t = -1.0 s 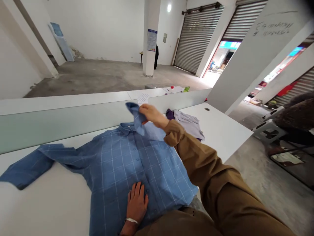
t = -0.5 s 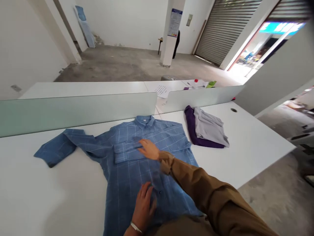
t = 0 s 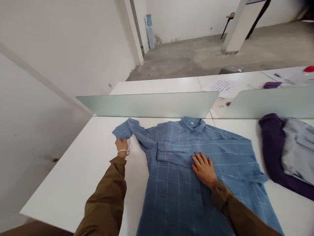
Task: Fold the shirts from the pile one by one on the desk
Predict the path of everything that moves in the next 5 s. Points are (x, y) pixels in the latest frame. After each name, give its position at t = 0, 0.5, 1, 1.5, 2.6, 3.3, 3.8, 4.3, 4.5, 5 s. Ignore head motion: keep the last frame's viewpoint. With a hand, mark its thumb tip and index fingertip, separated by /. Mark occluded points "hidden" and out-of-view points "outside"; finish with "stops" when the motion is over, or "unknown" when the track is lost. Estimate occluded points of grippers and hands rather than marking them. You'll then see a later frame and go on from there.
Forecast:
blue checked shirt: (196, 176) (198, 174) (197, 172) (195, 174) (196, 180) (183, 177) (195, 183) (193, 189) (193, 189) (190, 192)
left hand: (125, 139)/(122, 137) (125, 134)/(122, 134) (121, 134)/(116, 133) (87, 133)/(87, 135) (237, 159)/(238, 151) (166, 149)/(162, 144) (147, 164)/(143, 157) (130, 215)/(133, 209) outside/(128, 232) unknown
right hand: (193, 164)/(191, 157) (193, 164)/(192, 156) (194, 164)/(192, 157) (194, 164)/(192, 157) (196, 168)/(193, 166) (219, 162)/(217, 154) (274, 181)/(264, 172) outside outside outside

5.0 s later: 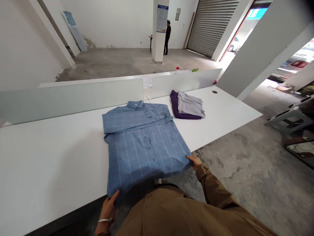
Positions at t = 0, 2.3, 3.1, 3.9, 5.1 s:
blue checked shirt: (143, 142) (143, 140) (142, 137) (142, 141) (129, 135)
right hand: (186, 156)/(186, 157) (169, 111)/(169, 112) (158, 112)/(158, 112) (173, 119)/(173, 117) (110, 118)/(112, 114)

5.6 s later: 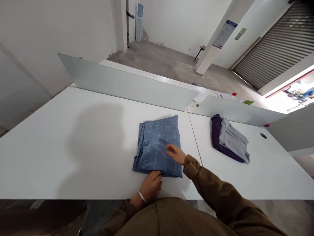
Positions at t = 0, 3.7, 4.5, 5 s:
light grey button-up shirt: (234, 140) (234, 140) (238, 138) (222, 138)
right hand: (166, 153)/(164, 147) (221, 157)/(220, 155) (248, 143)/(244, 143) (287, 116)/(272, 119)

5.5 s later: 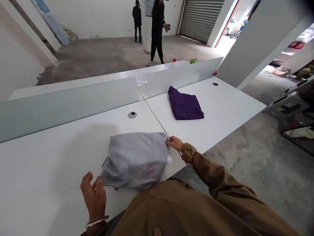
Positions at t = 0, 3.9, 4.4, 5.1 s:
light grey button-up shirt: (136, 159) (132, 119) (138, 131) (142, 139)
right hand: (166, 142)/(168, 139) outside/(254, 2) unknown

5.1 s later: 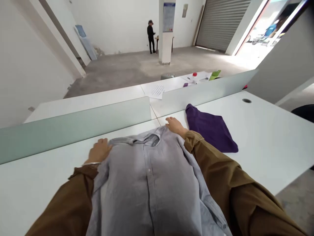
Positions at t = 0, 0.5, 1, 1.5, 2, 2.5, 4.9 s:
light grey button-up shirt: (150, 184) (148, 171) (147, 164) (147, 162) (147, 162) (147, 161) (144, 191)
left hand: (112, 144)/(108, 142) (138, 140)/(139, 137) (133, 128)/(132, 127) (140, 135)/(141, 133) (135, 133)/(137, 134) (132, 129)/(133, 130) outside
right hand: (168, 124)/(166, 121) (157, 134)/(154, 129) (153, 127)/(150, 124) (161, 126)/(161, 126) (163, 122)/(163, 123) (152, 127)/(152, 126) (221, 232)/outside

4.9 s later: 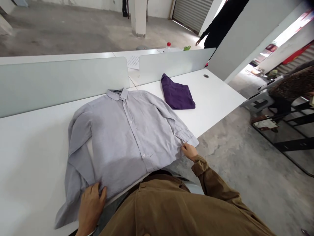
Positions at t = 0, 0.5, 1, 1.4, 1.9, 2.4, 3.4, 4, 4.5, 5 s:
light grey button-up shirt: (132, 134) (132, 133) (133, 132) (134, 129) (136, 112) (131, 124) (132, 124) (131, 121) (134, 129) (134, 134)
left hand: (102, 192)/(103, 186) (106, 195)/(106, 189) (132, 160)/(132, 153) (157, 133)/(158, 127) (159, 128)/(160, 125) (141, 130)/(142, 126) (112, 116)/(111, 114) (109, 114)/(109, 114) (85, 131)/(79, 130) (80, 177)/(68, 177)
right hand: (182, 147)/(183, 149) (190, 145)/(191, 147) (221, 107)/(220, 108) (229, 57)/(233, 59) (199, 5)/(203, 9) (152, 92)/(152, 92) (161, 95)/(159, 94) (157, 92)/(155, 92) (152, 103)/(151, 99) (166, 119)/(166, 115)

